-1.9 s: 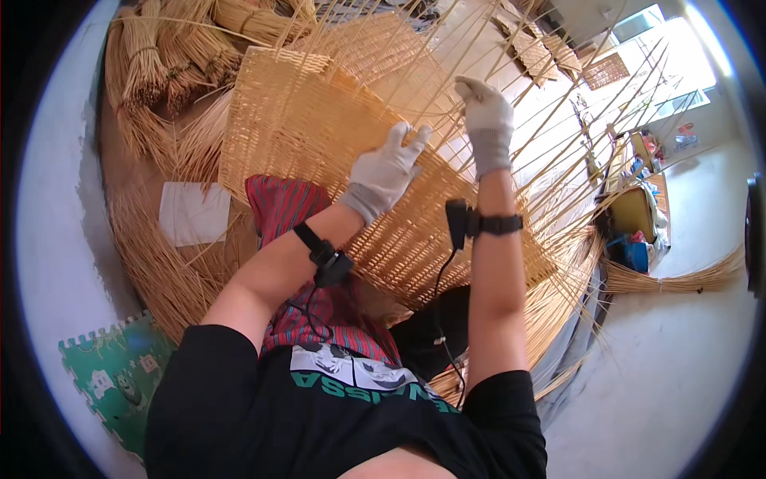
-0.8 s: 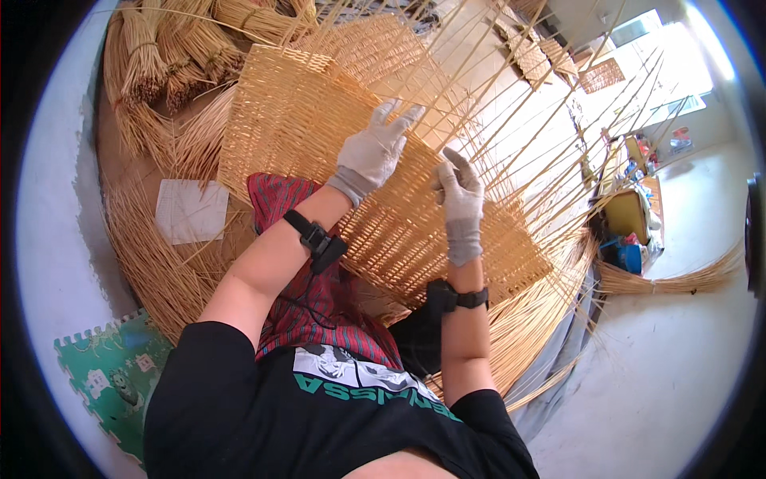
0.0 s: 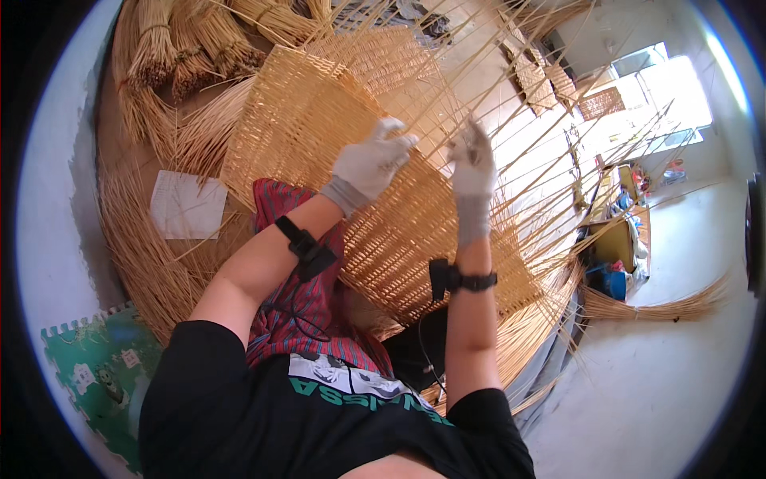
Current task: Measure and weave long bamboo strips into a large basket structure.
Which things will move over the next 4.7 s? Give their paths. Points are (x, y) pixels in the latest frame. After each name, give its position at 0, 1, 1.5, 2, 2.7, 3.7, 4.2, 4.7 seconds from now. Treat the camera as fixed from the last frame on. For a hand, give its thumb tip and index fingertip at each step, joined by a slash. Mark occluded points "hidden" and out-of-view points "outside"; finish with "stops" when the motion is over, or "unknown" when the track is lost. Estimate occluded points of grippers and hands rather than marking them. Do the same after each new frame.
large woven basket: (365, 192) (354, 182) (363, 172) (366, 175) (360, 186) (372, 197) stops
left hand: (403, 161)/(415, 130) (424, 192)/(442, 166) (279, 54)/(281, 39) (289, 66)/(291, 57) (304, 61)/(295, 46) (411, 178)/(440, 164) (451, 243)/(457, 192) (405, 289)/(407, 282)
right hand: (456, 142)/(477, 117) (483, 132)/(488, 114) (290, 131)/(298, 89) (307, 97)/(300, 81) (409, 108)/(416, 97) (476, 193)/(486, 174) (443, 243)/(452, 227) (475, 303)/(485, 298)

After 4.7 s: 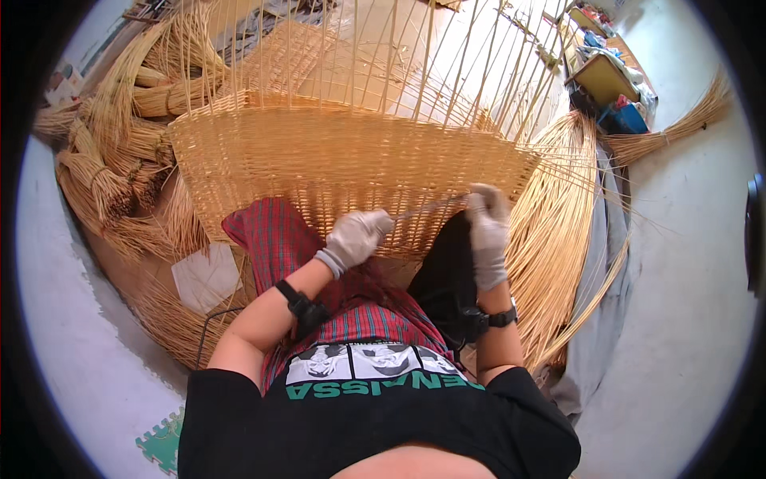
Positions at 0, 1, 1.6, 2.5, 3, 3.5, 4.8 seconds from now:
large woven basket: (353, 174) (365, 136) (363, 141) (361, 142) (366, 137) (345, 171) (345, 171)
blue tape measure: (383, 224) (435, 238) (429, 245) (382, 241) (380, 237) (286, 230) (299, 240)
red-handled pruning shears: hidden hidden (502, 293) (502, 293) (502, 293) (514, 295) (483, 317)
left hand: (391, 228)/(392, 221) (433, 208)/(441, 220) (430, 220)/(439, 238) (379, 208)/(381, 209) (376, 211)/(378, 212) (278, 202)/(286, 212) (289, 213)/(294, 212)
right hand: (470, 203)/(477, 193) (488, 151)/(492, 158) (489, 143)/(495, 150) (496, 146)/(500, 154) (498, 159)/(503, 162) (501, 308)/(508, 301) (496, 291)/(495, 298)

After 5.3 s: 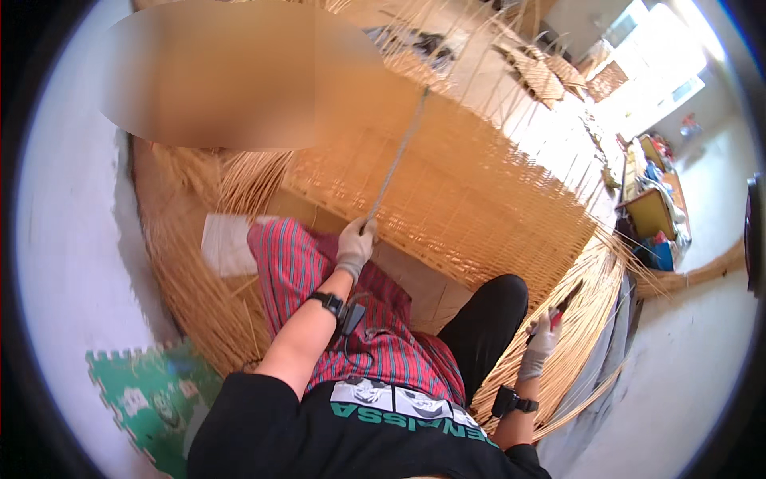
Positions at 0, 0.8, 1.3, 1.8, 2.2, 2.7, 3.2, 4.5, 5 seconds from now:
red-handled pruning shears: (559, 311) (548, 278) (554, 283) (560, 293) (561, 289) (549, 285) (555, 284) (547, 165) (562, 178)
left hand: (375, 221)/(376, 229) (459, 162)/(469, 154) (457, 149)/(453, 145) (461, 143)/(459, 141) (446, 126)/(449, 118) (447, 134)/(445, 130) (461, 160)/(474, 152) (487, 170)/(484, 166) (483, 184)/(487, 174)
right hand: (546, 314)/(550, 308) (511, 299)/(518, 288) (517, 301)/(517, 293) (525, 303)/(521, 293) (526, 303)/(522, 292) (522, 301)/(519, 292) (515, 300)/(514, 290) (551, 189)/(545, 167) (563, 201)/(559, 181)

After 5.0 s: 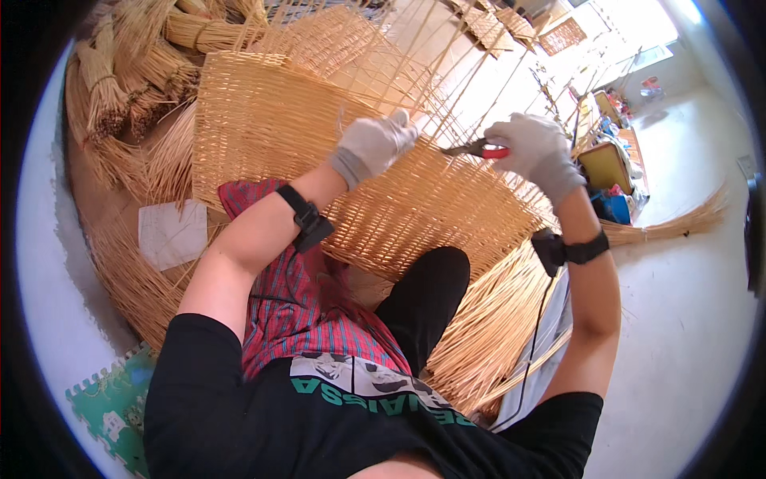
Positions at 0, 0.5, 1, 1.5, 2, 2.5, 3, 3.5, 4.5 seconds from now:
red-handled pruning shears: (478, 148) (421, 123) (377, 106) (374, 104) (389, 127) (349, 92) (474, 306) hidden hidden
left hand: (405, 143)/(410, 132) (372, 98)/(372, 94) (365, 106)/(365, 100) (364, 102)/(362, 96) (388, 105)/(385, 100) (324, 96)/(323, 92) (354, 138)/(358, 127) (140, 248)/(140, 248) (204, 332)/(205, 334)
right hand: (499, 161)/(494, 139) (469, 149)/(464, 110) (437, 132)/(441, 102) (433, 125)/(440, 99) (463, 145)/(455, 113) (399, 120)/(403, 81) (460, 310)/(473, 309) (469, 299)/(473, 291) (488, 286)/(488, 281)

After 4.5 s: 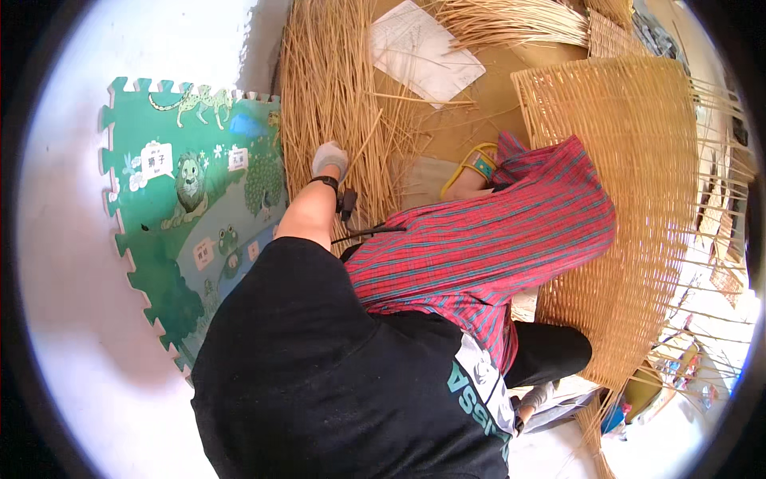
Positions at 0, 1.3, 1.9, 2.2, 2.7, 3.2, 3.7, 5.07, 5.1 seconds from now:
blue tape measure: hidden (302, 144) (508, 226) (540, 251) (549, 199) hidden hidden hidden hidden
thin bamboo strip: (363, 141) hidden (570, 117) (627, 184) (641, 246) (655, 234) (688, 226) (662, 299) (658, 303)
thin bamboo strip: hidden hidden (506, 87) (569, 67) (611, 226) (610, 306) (641, 269) (615, 322) (604, 340)
left hand: (339, 151)/(337, 152) (325, 116)/(322, 119) (557, 194)/(553, 193) (583, 238)/(577, 239) (597, 215)/(591, 207) (618, 191)/(630, 189) (662, 171)/(685, 199) (660, 250)/(679, 270) (661, 259)/(679, 279)
right hand: (545, 373)/(547, 369) (635, 301)/(653, 297) (650, 262)/(673, 268) (664, 226)/(685, 227) (678, 284)/(682, 274) (684, 271)/(682, 265) (691, 251)/(688, 251) (657, 322)/(666, 326) (646, 322)/(654, 320)

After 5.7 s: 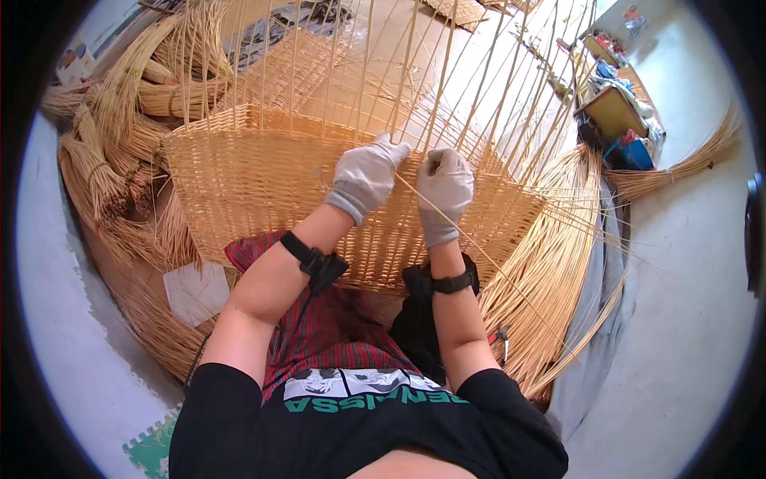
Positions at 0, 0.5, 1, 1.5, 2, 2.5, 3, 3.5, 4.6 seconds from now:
thin bamboo strip: (473, 243) (473, 232) (425, 193) (316, 158) (323, 105) (386, 124) (455, 166) (439, 167) hidden
left hand: (387, 164)/(400, 149) (398, 159)/(407, 150) (358, 187)/(372, 159) (291, 181)/(291, 169) (293, 160)/(312, 120) (354, 175)/(374, 136) (436, 166)/(435, 158) (434, 162)/(438, 156) (395, 344)/(398, 311)
right hand: (430, 160)/(434, 154) (415, 173)/(416, 163) (445, 207)/(444, 196) (345, 129)/(333, 127) (339, 81)/(347, 43) (407, 98)/(422, 60) (463, 164)/(469, 166) (439, 181)/(438, 170) (366, 358)/(365, 345)

